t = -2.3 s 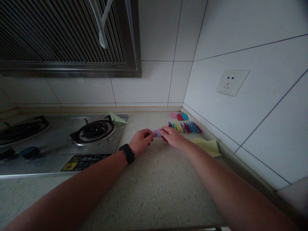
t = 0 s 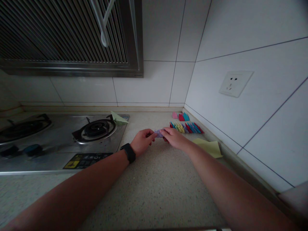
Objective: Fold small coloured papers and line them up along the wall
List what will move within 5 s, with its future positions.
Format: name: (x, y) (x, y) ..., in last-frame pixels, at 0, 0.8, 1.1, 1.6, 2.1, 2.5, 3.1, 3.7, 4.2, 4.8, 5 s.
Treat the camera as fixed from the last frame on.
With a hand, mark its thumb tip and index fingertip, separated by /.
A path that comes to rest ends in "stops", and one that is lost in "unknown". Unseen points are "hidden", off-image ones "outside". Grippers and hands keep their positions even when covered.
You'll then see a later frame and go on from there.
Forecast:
left hand: (158, 134)/(156, 139) (158, 134)/(156, 139) (158, 134)/(156, 139) (158, 134)/(156, 139) (158, 134)/(156, 139) (158, 134)/(156, 140) (159, 134)/(156, 141) (158, 133)/(156, 140) (157, 132)/(156, 138) (153, 128)/(153, 131) (153, 127)/(153, 131)
right hand: (160, 131)/(163, 138) (160, 131)/(163, 138) (160, 131)/(163, 138) (160, 132)/(164, 139) (160, 132)/(163, 139) (159, 132)/(163, 139) (159, 132)/(162, 140) (159, 131)/(162, 139) (161, 128)/(163, 136) (163, 128)/(164, 132) (162, 129)/(163, 131)

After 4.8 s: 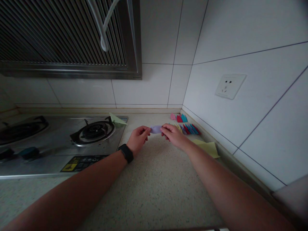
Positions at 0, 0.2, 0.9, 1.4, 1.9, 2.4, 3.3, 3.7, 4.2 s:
small lilac folded paper: (155, 130) (156, 130) (150, 125) (159, 104) (171, 116) (174, 118) stops
left hand: (151, 129)/(151, 133) (151, 129)/(151, 133) (149, 126)/(148, 128) (160, 105)/(159, 106) (171, 116)/(170, 118) (174, 118)/(172, 120) (176, 123)/(176, 119) (175, 122)/(175, 120) (173, 117)/(173, 117)
right hand: (161, 129)/(162, 134) (161, 130)/(161, 132) (160, 131)/(162, 126) (173, 125)/(174, 123) (171, 129)/(173, 121) (167, 132)/(169, 123) (166, 132)/(164, 127) (164, 133)/(162, 128) (160, 136)/(158, 133)

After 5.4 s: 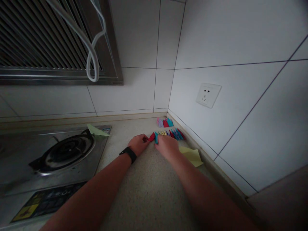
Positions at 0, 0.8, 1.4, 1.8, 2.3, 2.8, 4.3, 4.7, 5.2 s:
left hand: (150, 141)/(148, 141) (150, 141)/(149, 141) (151, 143)/(151, 142) (152, 144)/(153, 143) (152, 143)/(153, 143) (152, 143)/(152, 143) (152, 144)/(153, 143) (154, 145)/(156, 144) (155, 144)/(156, 143)
right hand: (156, 144)/(160, 141) (156, 144)/(159, 141) (159, 142)/(159, 141) (158, 142)/(159, 141) (160, 141)/(159, 143) (159, 144)/(159, 146) (162, 139)/(162, 139) (162, 140)/(163, 139) (160, 141)/(161, 139)

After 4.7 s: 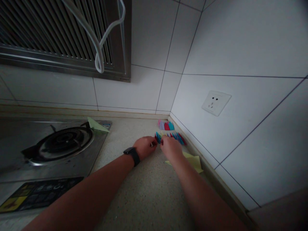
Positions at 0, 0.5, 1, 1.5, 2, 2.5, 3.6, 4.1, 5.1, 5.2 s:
pale green paper plane: (96, 125) (96, 125) (96, 125) (96, 125) (96, 125) (102, 128) (125, 140) (128, 166) (138, 178) (138, 177)
left hand: (155, 147)/(157, 146) (156, 145)/(157, 145) (157, 143)/(156, 141) (143, 128)/(146, 136) (117, 137)/(117, 135) (97, 130)/(104, 124) (119, 136)/(119, 132) (123, 156)/(121, 150) (135, 169)/(136, 165) (135, 168)/(135, 165)
right hand: (163, 143)/(164, 142) (161, 143)/(162, 142) (165, 135)/(166, 136) (133, 171)/(138, 171) (132, 173)/(138, 167) (129, 176)/(136, 169) (139, 156)/(141, 157) (141, 159)/(140, 157) (143, 165)/(144, 166) (143, 165)/(144, 166)

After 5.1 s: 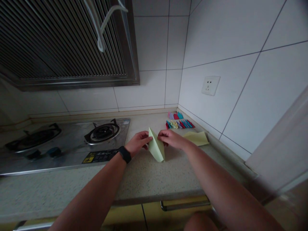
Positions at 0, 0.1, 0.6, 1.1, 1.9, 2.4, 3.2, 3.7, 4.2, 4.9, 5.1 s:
pale green paper plane: (156, 146) (155, 146) (154, 147) (150, 146) (153, 127) (152, 127) (154, 129) (157, 126) (158, 130) (159, 125) (159, 125)
left hand: (153, 138)/(153, 138) (152, 138)/(152, 138) (152, 137)/(151, 137) (150, 136)/(148, 128) (145, 131)/(152, 137) (155, 142)/(153, 141) (155, 143)/(155, 139) (148, 139)/(147, 138) (146, 135)/(147, 134) (142, 130)/(142, 127) (141, 129)/(143, 128)
right hand: (158, 138)/(159, 140) (158, 138)/(159, 140) (158, 139)/(158, 138) (158, 138)/(153, 129) (157, 136)/(157, 138) (156, 138)/(158, 140) (154, 141)/(153, 141) (163, 130)/(164, 127) (165, 131)/(163, 129) (168, 128)/(167, 127) (169, 129)/(167, 128)

